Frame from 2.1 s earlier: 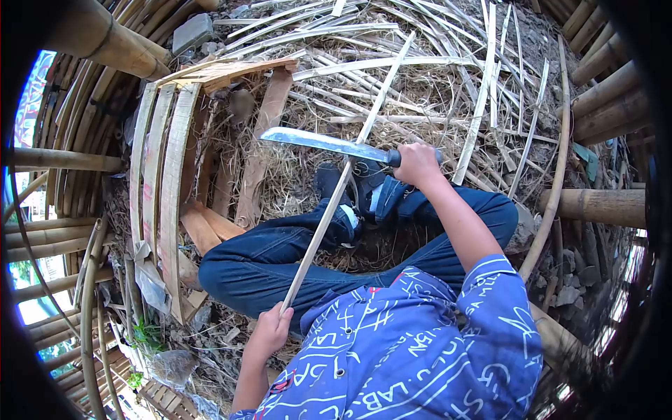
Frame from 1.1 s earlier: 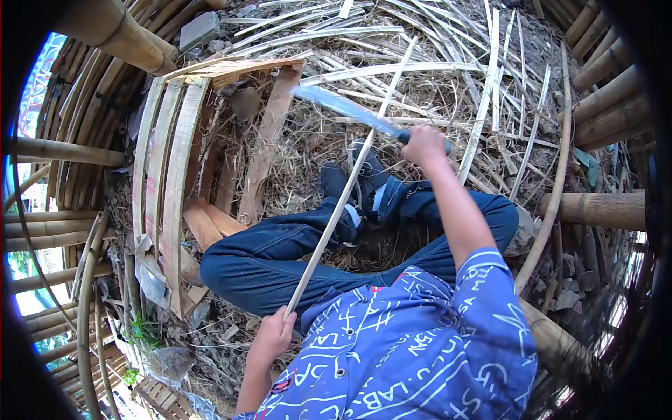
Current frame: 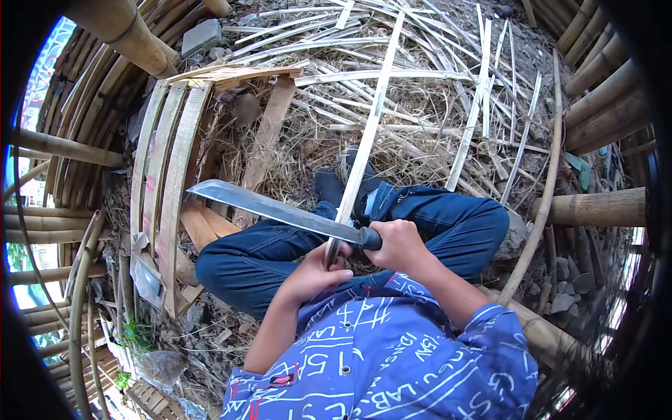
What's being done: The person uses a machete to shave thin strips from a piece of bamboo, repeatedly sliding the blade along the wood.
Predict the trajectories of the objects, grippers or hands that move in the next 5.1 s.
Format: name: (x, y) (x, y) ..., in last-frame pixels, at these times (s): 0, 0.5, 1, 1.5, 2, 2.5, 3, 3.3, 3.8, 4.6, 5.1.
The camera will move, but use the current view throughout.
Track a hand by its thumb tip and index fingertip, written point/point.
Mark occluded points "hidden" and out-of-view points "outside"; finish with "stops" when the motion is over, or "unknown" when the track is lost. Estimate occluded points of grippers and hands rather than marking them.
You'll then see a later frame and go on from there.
machete with dark handle: (299, 218) (305, 217) (322, 230) (381, 112) (311, 237) (314, 221) (371, 112) (327, 165) (327, 187) (364, 106) (352, 146)
long pale bamboo strip: (368, 142) (365, 162) (367, 162) (365, 170) (365, 155) (356, 162) (359, 167) (361, 157) (363, 166) (356, 166) (357, 166)
left hand: (350, 271)/(346, 255) (347, 287)/(345, 284) (350, 272)/(343, 285) (341, 289)/(338, 302) (345, 264)/(346, 271) (334, 265)/(333, 272) (336, 280)/(335, 286) (337, 268)/(338, 273) (342, 271)/(342, 277) (329, 281)/(328, 287) (327, 286)/(327, 290)
right hand: (368, 243)/(374, 236) (366, 250)/(372, 243) (380, 240)/(387, 232) (417, 146)/(425, 142) (379, 251)/(384, 244) (376, 230)/(380, 222) (410, 143)/(418, 139) (383, 203)/(388, 201) (386, 213)/(390, 208) (406, 133)/(414, 129) (403, 169)/(407, 164)

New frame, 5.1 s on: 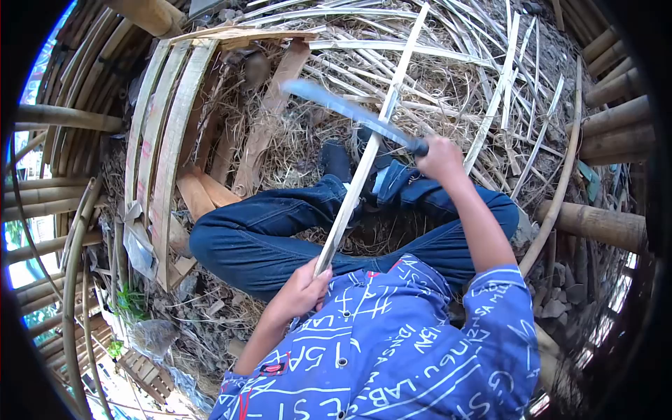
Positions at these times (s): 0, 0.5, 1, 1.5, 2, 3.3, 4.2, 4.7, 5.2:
machete with dark handle: (368, 120) (368, 113) (420, 82) (383, 99) (386, 106) (303, 211) (360, 153) (380, 102) (436, 97)
long pale bamboo strip: (374, 142) (363, 136) (365, 149) (364, 147) (368, 149) (380, 158) (383, 164) (377, 165) (372, 163)
left hand: (330, 270)/(329, 274) (313, 269)/(313, 273) (306, 296)/(307, 298) (306, 287)/(306, 291) (313, 281)/(310, 291) (349, 279)/(341, 272) (346, 290)/(338, 285) (339, 295)/(333, 289) (329, 301)/(323, 296)
right hand: (420, 150)/(425, 145) (419, 139)/(424, 132) (443, 125)/(449, 123) (425, 135)/(431, 130) (418, 147)/(426, 145) (367, 253)/(373, 244) (413, 186)/(422, 183) (421, 136)/(431, 130) (451, 133)/(458, 135)

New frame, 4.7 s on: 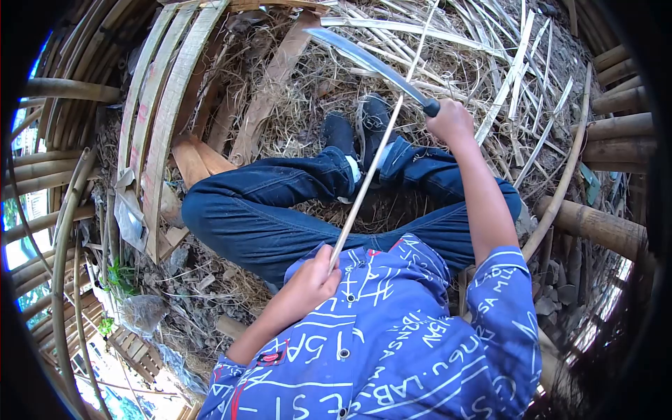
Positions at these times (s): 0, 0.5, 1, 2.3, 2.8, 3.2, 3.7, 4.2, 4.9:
machete with dark handle: (391, 76) (447, 77) (341, 139) (376, 104) (413, 58) (342, 160) (338, 176) (370, 106) (415, 61)
long pale bamboo strip: (386, 134) (382, 133) (376, 143) (400, 112) (398, 109) (404, 109) (397, 118) (392, 117) (397, 114)
left hand: (339, 270)/(332, 263) (328, 276)/(321, 270) (311, 294)/(306, 286) (370, 236)/(357, 231) (360, 244)/(346, 239) (375, 233)/(362, 227) (368, 240)/(354, 238) (366, 241)/(351, 236) (361, 246)/(348, 242)
right hand: (430, 113)/(440, 108) (460, 114)/(467, 118) (401, 205)/(408, 201) (424, 138)/(434, 133) (444, 94)/(453, 93) (400, 198)/(406, 196) (401, 194)/(407, 185) (420, 136)/(428, 131) (441, 100)/(448, 100)

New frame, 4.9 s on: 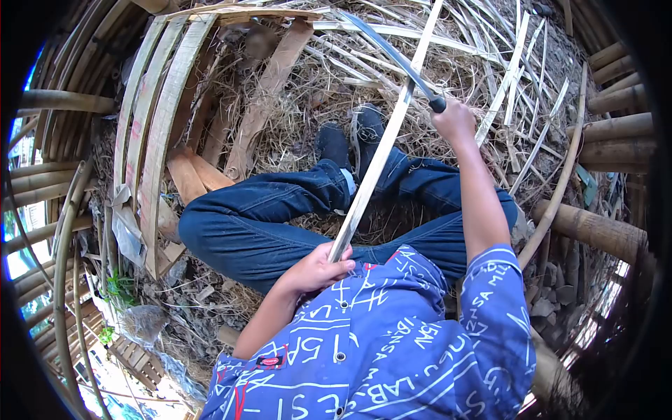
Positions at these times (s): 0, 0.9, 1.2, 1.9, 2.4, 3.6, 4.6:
machete with dark handle: (410, 71) (343, 154) (337, 149) (397, 75) (361, 141) (325, 189) (320, 221)
long pale bamboo strip: (392, 130) (385, 128) (376, 130) (374, 136) (376, 128) (377, 130) (381, 145)
left hand: (357, 264)/(344, 260) (358, 254)/(339, 247) (355, 250)/(337, 237) (346, 275)/(326, 267) (341, 250)/(331, 254) (343, 244)/(332, 237) (346, 248)/(344, 241)
right hand: (436, 111)/(444, 110) (403, 182)/(409, 175) (397, 175)/(403, 168) (434, 112)/(442, 108) (399, 190)/(404, 186) (377, 231)/(383, 225) (376, 237)/(382, 229)

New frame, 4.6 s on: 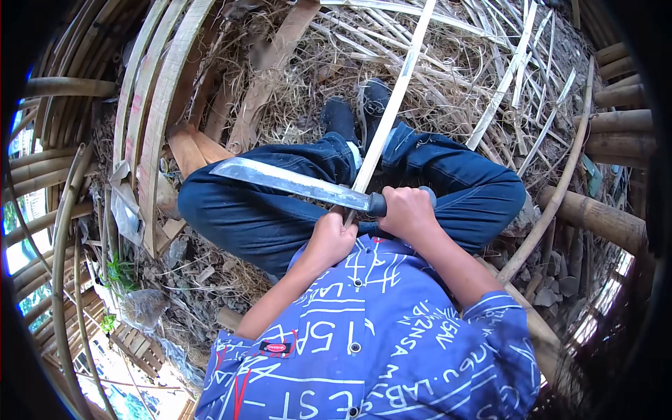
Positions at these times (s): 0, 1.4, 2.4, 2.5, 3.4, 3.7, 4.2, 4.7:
machete with dark handle: (326, 192) (425, 45) (359, 145) (353, 152) (340, 160) (340, 160) (345, 161) (350, 158)
long pale bamboo strip: (390, 115) (391, 99) (399, 63) (398, 66) (392, 70) (390, 73) (389, 78) (388, 78)
left hand: (353, 221)/(350, 213) (335, 243)/(335, 227) (349, 189)/(350, 180) (351, 187)/(351, 181) (341, 190)/(343, 175) (340, 191)/(342, 176) (341, 193)/(342, 181) (338, 194)/(338, 183)
right hand: (384, 209)/(391, 202) (451, 80)/(458, 78) (409, 184)/(416, 177) (402, 191)/(411, 185) (397, 176)/(404, 167) (397, 177)/(404, 165) (401, 175)/(407, 164) (406, 172)/(414, 162)

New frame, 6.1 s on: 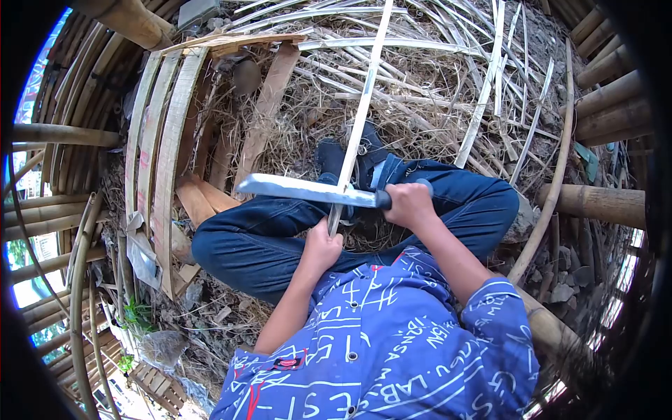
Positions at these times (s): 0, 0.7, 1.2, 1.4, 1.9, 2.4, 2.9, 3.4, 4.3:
machete with dark handle: (336, 194) (351, 178) (376, 173) (370, 173) (335, 173) (327, 160) (422, 98) (431, 119) (344, 149)
long pale bamboo strip: (361, 115) (345, 123) (354, 119) (348, 118) (364, 118) (361, 120) (334, 130) (338, 125) (354, 126)
left hand: (336, 231)/(335, 221) (314, 233)/(309, 232) (307, 236)/(303, 231) (311, 234)/(307, 222) (329, 235)/(324, 225) (322, 237)/(318, 230) (283, 251)/(281, 243) (300, 247)/(289, 245) (321, 257)/(314, 252)
right hand: (389, 202)/(393, 195) (405, 180)/(410, 170) (430, 182)/(436, 175) (426, 186)/(432, 183) (390, 180)/(394, 173) (382, 160)/(387, 151) (461, 132)/(462, 127) (451, 163)/(455, 160) (397, 162)/(401, 153)

